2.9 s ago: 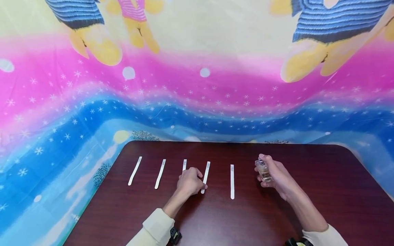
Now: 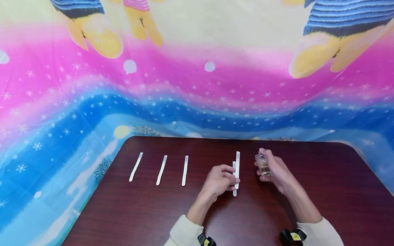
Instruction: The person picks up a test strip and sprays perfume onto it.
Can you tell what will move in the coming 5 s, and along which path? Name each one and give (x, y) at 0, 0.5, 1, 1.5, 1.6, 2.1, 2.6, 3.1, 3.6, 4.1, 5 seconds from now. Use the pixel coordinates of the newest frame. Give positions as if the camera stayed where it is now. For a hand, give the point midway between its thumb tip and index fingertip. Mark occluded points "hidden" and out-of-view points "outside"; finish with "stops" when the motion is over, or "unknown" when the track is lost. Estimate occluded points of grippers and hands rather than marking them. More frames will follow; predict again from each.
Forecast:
glass perfume bottle: (263, 165) (257, 161) (253, 159) (252, 160) (253, 160) (253, 160) (253, 159) (256, 159) (257, 159) (258, 159) (273, 163)
white paper test strip: (237, 169) (241, 168) (241, 168) (241, 168) (241, 168) (241, 168) (240, 167) (237, 165) (233, 163) (227, 163) (223, 161)
left hand: (241, 178) (244, 176) (244, 176) (244, 176) (244, 176) (244, 176) (243, 175) (240, 173) (236, 171) (231, 170) (225, 168)
right hand: (259, 155) (255, 152) (252, 150) (252, 151) (253, 151) (253, 152) (252, 150) (255, 150) (256, 150) (256, 150) (273, 152)

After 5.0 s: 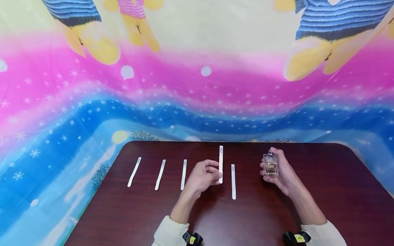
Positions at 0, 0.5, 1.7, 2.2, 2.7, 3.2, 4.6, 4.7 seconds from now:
glass perfume bottle: (271, 165) (273, 166) (278, 172) stops
white paper test strip: (221, 164) (217, 168) (214, 173) (213, 176) stops
left hand: (224, 171) (218, 174) (216, 178) (215, 180) (213, 183) (213, 182) (237, 187) (237, 187)
right hand: (270, 154) (271, 157) (275, 161) stops

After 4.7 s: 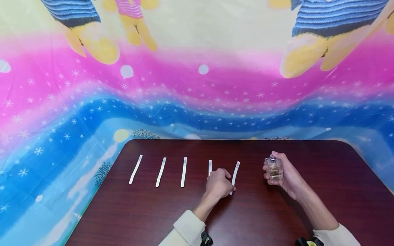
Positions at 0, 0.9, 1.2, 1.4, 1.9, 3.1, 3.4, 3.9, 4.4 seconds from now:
glass perfume bottle: (274, 169) (276, 167) (274, 164) (271, 162) (266, 160) (255, 161) stops
white paper test strip: (235, 178) (244, 175) (244, 170) (243, 168) (241, 165) (243, 167) stops
left hand: (236, 185) (247, 183) (247, 178) (247, 175) (245, 172) (247, 174) stops
right hand: (272, 159) (273, 158) (271, 154) (268, 152) (264, 149) (254, 152) stops

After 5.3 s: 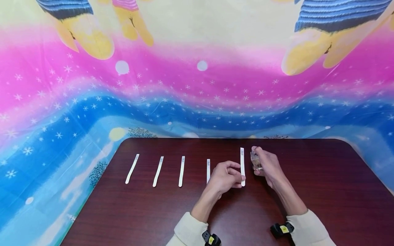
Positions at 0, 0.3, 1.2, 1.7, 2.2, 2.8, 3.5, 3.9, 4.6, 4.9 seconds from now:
white paper test strip: (243, 167) (242, 167) (241, 168) (239, 168) (237, 168) (235, 171) stops
left hand: (246, 173) (246, 174) (244, 174) (242, 175) (240, 175) (238, 176) (238, 177) (239, 177) (236, 172) (232, 168)

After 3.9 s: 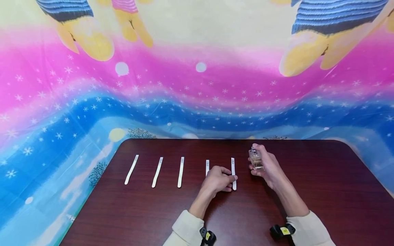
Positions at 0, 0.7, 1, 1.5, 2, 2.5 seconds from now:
glass perfume bottle: (255, 159) (256, 158) (256, 158) (259, 158) (267, 161) (278, 164)
left hand: (237, 178) (234, 172) (231, 169) (222, 162) (212, 161) (198, 162)
right hand: (254, 149) (255, 148) (254, 148) (256, 149) (266, 151) (280, 152)

